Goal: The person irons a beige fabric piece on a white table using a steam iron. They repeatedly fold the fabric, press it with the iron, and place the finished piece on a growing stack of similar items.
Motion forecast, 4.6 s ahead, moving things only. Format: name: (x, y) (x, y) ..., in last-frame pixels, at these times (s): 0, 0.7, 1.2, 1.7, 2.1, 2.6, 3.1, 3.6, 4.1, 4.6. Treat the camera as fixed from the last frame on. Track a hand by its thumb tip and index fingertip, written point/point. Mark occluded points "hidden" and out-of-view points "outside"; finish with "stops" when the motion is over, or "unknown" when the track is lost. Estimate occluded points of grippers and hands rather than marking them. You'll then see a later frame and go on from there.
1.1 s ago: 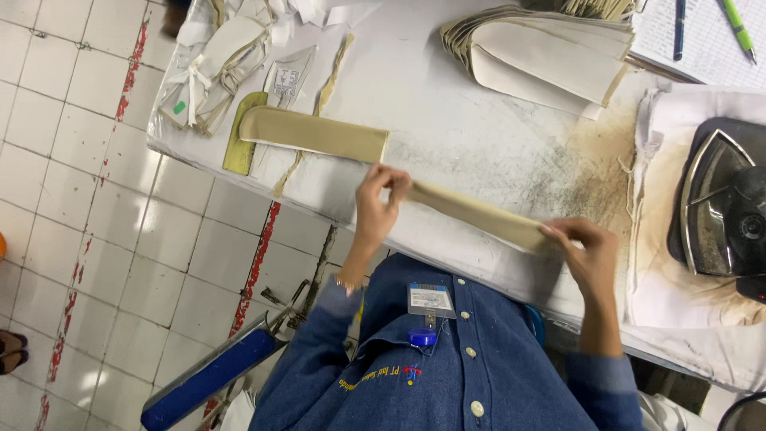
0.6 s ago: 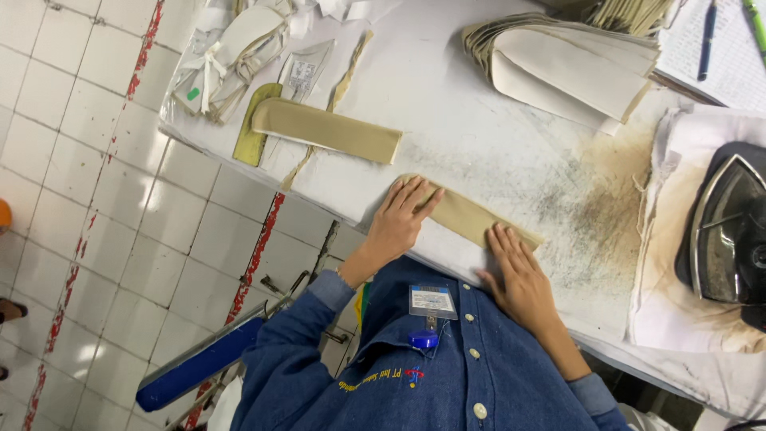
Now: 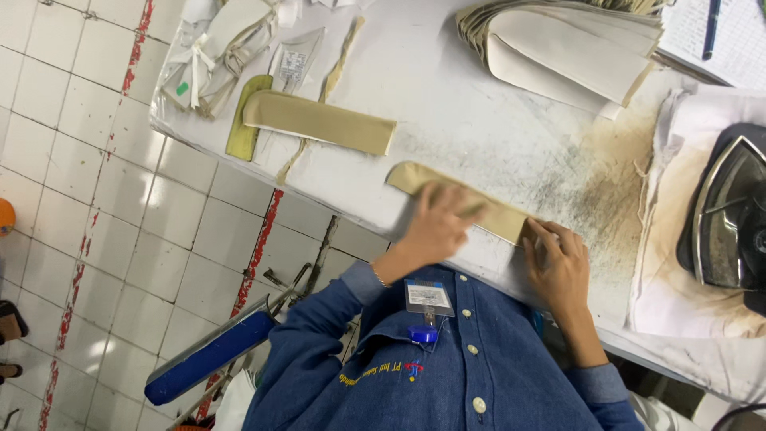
black and silver steam iron: (733, 218) (737, 249) (539, 218) (451, 180) (553, 221) (548, 231) (458, 191) (627, 265) (760, 241) (744, 244)
beige fabric piece: (461, 201) (448, 200) (476, 216) (476, 216) (476, 216) (476, 216) (476, 216) (476, 216) (476, 216) (336, 177)
left hand: (466, 235)/(488, 214) (503, 264)/(522, 244) (426, 204)/(425, 177) (361, 198)/(352, 179) (409, 175)/(405, 168) (412, 169)/(402, 157) (349, 193)/(345, 186) (391, 184)/(390, 177) (416, 183)/(413, 170) (307, 146)/(304, 143)
right hand: (525, 249)/(530, 227) (745, 230)/outside (511, 229)/(540, 195) (405, 208)/(414, 161) (522, 226)/(548, 191) (513, 246)/(537, 208) (449, 210)/(438, 168) (622, 244)/(640, 222) (751, 244)/outside (439, 177)/(441, 173)

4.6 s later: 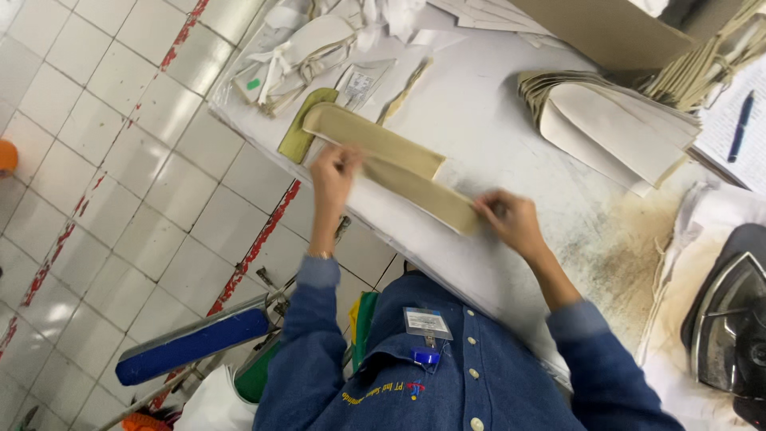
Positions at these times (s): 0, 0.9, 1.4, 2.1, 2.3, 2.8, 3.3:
black and silver steam iron: (735, 329) (735, 329) (735, 329) (720, 341) (620, 313) (531, 239) (559, 278)
beige fabric piece: (416, 192) (380, 139) stops
beige fabric piece: (614, 132) (608, 123) (543, 285) (566, 235) (550, 229) stops
left hand: (361, 156)/(359, 153) (396, 173)/(371, 146) (492, 256)/(499, 266) (512, 279)/(545, 233) (512, 281)/(546, 222) (455, 202)/(451, 176) (450, 216)/(449, 197)
right hand: (476, 210)/(478, 207) (607, 150)/(603, 147) (558, 273)/(555, 258) (711, 332)/(743, 322) (609, 312)/(624, 284) (505, 241)/(500, 197) (553, 293)/(540, 244)

